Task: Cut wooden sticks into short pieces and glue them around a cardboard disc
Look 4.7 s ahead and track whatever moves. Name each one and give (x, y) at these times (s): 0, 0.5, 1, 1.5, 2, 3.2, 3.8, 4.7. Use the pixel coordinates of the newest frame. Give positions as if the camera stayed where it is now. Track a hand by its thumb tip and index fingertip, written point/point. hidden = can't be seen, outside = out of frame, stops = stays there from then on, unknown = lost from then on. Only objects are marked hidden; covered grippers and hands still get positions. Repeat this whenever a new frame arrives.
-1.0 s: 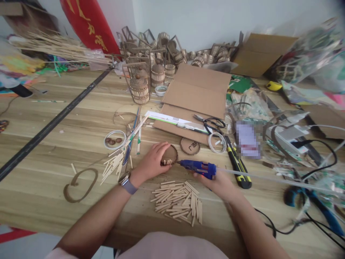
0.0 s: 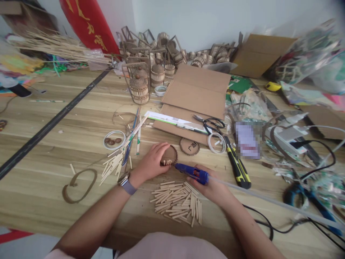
blue hot glue gun: (195, 173) (195, 174) (195, 174) (199, 168) (210, 152) stops
short wooden stick piece: hidden hidden hidden hidden hidden (179, 165) (174, 164) (172, 162)
right hand: (189, 177)/(190, 177) (189, 177)/(190, 177) (189, 177)/(192, 179) (191, 171)/(192, 170) (214, 157)/(213, 157) (181, 164)/(178, 161) (176, 164)/(173, 164) (175, 164)/(172, 165)

